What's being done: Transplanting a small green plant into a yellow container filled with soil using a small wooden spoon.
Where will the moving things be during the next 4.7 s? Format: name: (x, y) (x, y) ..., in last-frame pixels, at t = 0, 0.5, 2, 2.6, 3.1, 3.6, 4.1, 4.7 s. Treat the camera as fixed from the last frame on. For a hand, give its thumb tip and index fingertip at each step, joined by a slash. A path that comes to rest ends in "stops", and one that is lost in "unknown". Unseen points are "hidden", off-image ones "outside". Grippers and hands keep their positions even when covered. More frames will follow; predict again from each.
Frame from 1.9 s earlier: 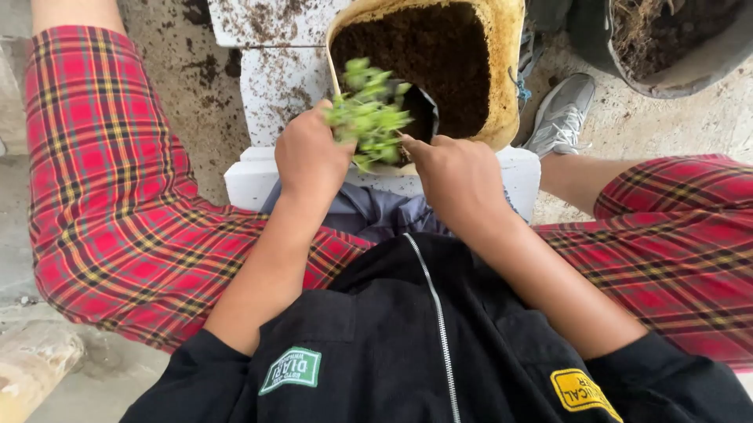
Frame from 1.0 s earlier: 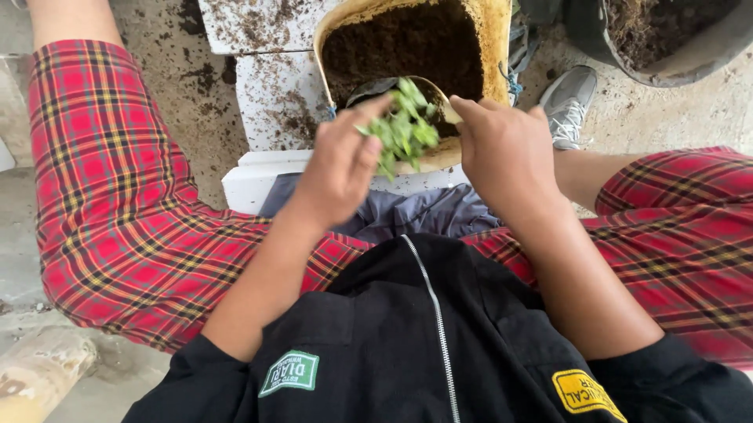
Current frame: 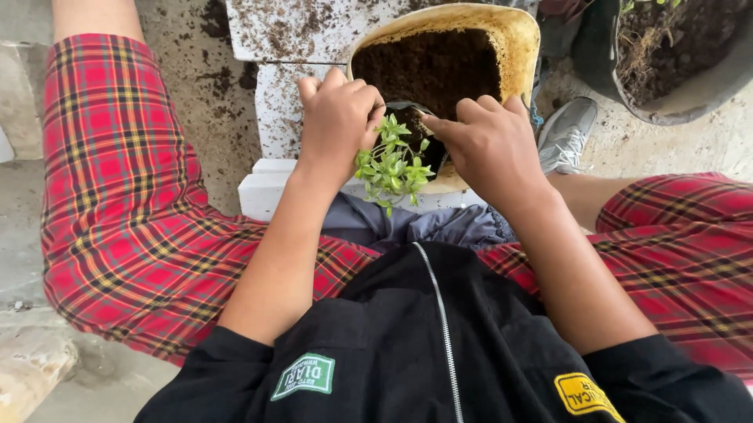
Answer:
small wooden spoon: (421, 118) (417, 118) (451, 90) (451, 102) (463, 109) (466, 149) (473, 135) (482, 126)
green seedling in a black plastic bag: (397, 156) (398, 154) (403, 137) (402, 147) (420, 143) (415, 142) stops
left hand: (375, 110)/(378, 112) (387, 100)/(381, 109) (367, 129)/(378, 117) (389, 119)/(377, 125) (381, 123)/(377, 126) (376, 132)/(377, 120) (377, 107)/(363, 102) (360, 109)/(349, 87)
right hand: (447, 136)/(428, 117) (440, 125)/(427, 129) (449, 143)/(458, 138) (442, 164)/(453, 155) (474, 133)/(485, 118) (484, 166)/(478, 157) (490, 151)/(484, 142) (504, 141)/(495, 129)

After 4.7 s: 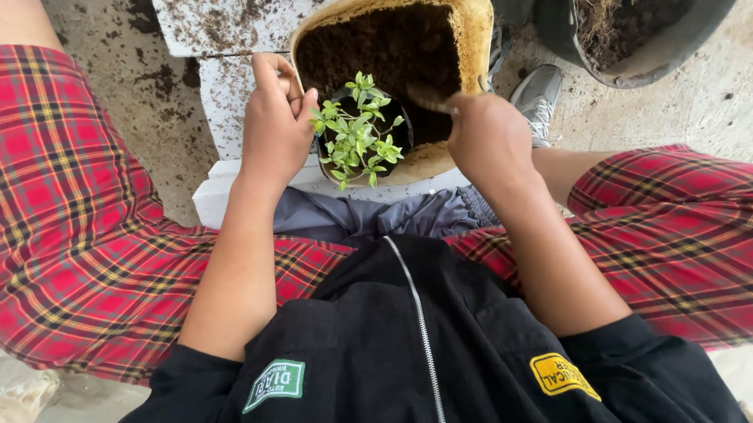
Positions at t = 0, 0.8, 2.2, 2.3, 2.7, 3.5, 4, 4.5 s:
small wooden spoon: (438, 103) (420, 129) (412, 83) (413, 83) (430, 80) (447, 92) stops
left hand: (306, 96)/(289, 72) (305, 98)/(288, 75) (308, 96)/(290, 70) (307, 96)/(288, 71) (304, 96)/(287, 73) (303, 96)/(285, 76) (308, 93)/(287, 78) (262, 57)/(277, 94)
right hand: (461, 117)/(452, 105) (441, 146)/(430, 130) (414, 90)/(406, 100) (415, 93)/(410, 107) (438, 100)/(426, 108) (453, 116)/(453, 110) (458, 116)/(455, 117) (454, 115)/(447, 121)

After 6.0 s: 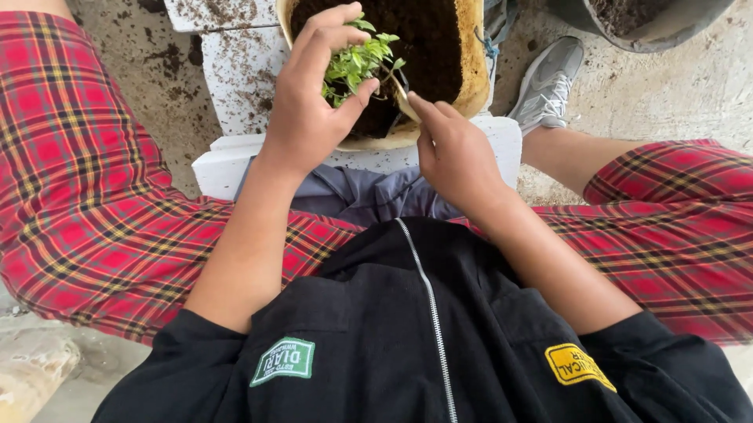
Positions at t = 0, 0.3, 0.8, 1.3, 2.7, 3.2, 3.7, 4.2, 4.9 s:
small wooden spoon: (404, 99) (395, 95) (408, 109) (396, 133) (396, 127) (415, 134) (388, 142) (373, 126) (371, 138)
green seedling in a black plastic bag: (365, 71) (358, 91) (354, 89) (371, 76) (360, 75) (360, 75) (360, 75) (358, 68) (368, 83)
left hand: (374, 86)/(365, 42) (336, 73)/outside (354, 140)/(341, 54) (363, 102)/(360, 42) (588, 140)/(636, 158) (592, 200)/(683, 262) (303, 63)/(294, 51) (321, 75)/(304, 59) (312, 71)/(315, 85)
right hand: (425, 134)/(411, 96) (428, 128)/(405, 95) (427, 147)/(417, 108) (418, 163)/(416, 128) (419, 142)/(424, 140) (426, 174)/(404, 166) (415, 166)/(411, 146) (397, 152)/(384, 129) (390, 158)/(381, 140)

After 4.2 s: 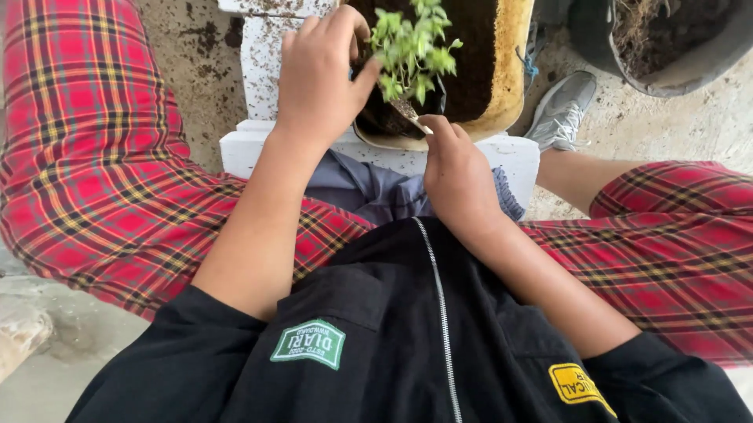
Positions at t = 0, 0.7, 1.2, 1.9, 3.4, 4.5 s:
small wooden spoon: (412, 118) (405, 130) (413, 134) (436, 102) (415, 37) (426, 71)
green seedling in a black plastic bag: (408, 61) (410, 79) (408, 76) (395, 91) (381, 73) (387, 82)
left hand: (372, 61)/(364, 41) (361, 57)/(362, 71) (366, 62)/(374, 35) (371, 41)/(386, 79) outside (404, 20)/(398, 19)
right hand: (430, 146)/(422, 122) (420, 152)/(414, 134) (433, 159)/(431, 144) (450, 125)/(449, 128) (447, 56)/(433, 55) (446, 100)/(436, 83)

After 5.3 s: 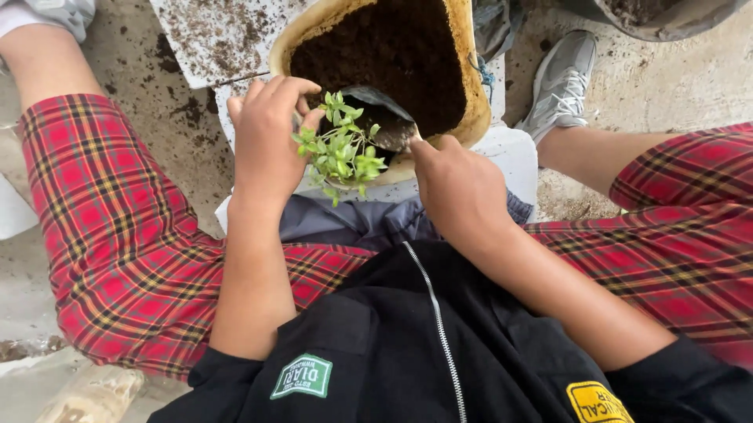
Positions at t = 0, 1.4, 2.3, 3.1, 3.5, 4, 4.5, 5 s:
small wooden spoon: (404, 137) (369, 163) (406, 143) (376, 108) (376, 109) (429, 129) (525, 7) outside
green seedling in a black plastic bag: (349, 141) (352, 118) (352, 128) (345, 149) (341, 154) (358, 137) stops
left hand: (320, 112)/(317, 94) (307, 119)/(303, 131) (321, 113)/(320, 97) (314, 88)/(313, 100) (309, 95)/(309, 103) (287, 90)/(301, 87) (269, 288)/(220, 371) (283, 188)/(232, 177)
right hand: (419, 161)/(421, 146) (390, 176)/(385, 170) (417, 155)/(423, 134) (396, 115)/(382, 107) (394, 130)/(383, 112) (461, 152)/(461, 129) (577, 1)/outside outside

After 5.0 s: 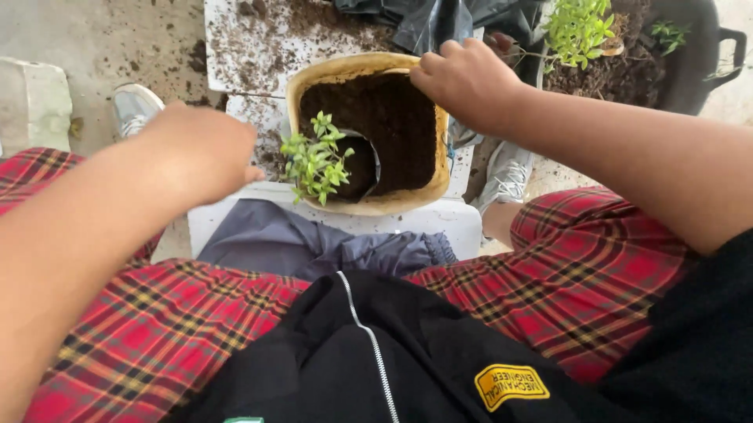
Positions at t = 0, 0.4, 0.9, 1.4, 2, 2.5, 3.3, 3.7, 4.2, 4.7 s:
small wooden spoon: (406, 72) (350, 90) (398, 112) (399, 69) (412, 100) (414, 101) (416, 103) (397, 106) (392, 97) (398, 102)
left hand: (259, 178)/(220, 161) (255, 185)/(229, 181) (246, 188)/(212, 180) (271, 170)/(239, 138) (284, 196)/(293, 175) (268, 204)/(282, 173) (285, 208)/(291, 178) (290, 206)/(295, 175) (289, 212)/(298, 175) (289, 205)/(300, 172)
right hand: (449, 87)/(428, 74) (383, 96)/(373, 81) (426, 123)/(415, 111) (433, 91)/(435, 85) (432, 111)/(440, 114) (455, 97)/(456, 94) (425, 100)/(425, 106) (408, 111)/(410, 109) (401, 97)/(398, 103) (415, 109)/(418, 122)

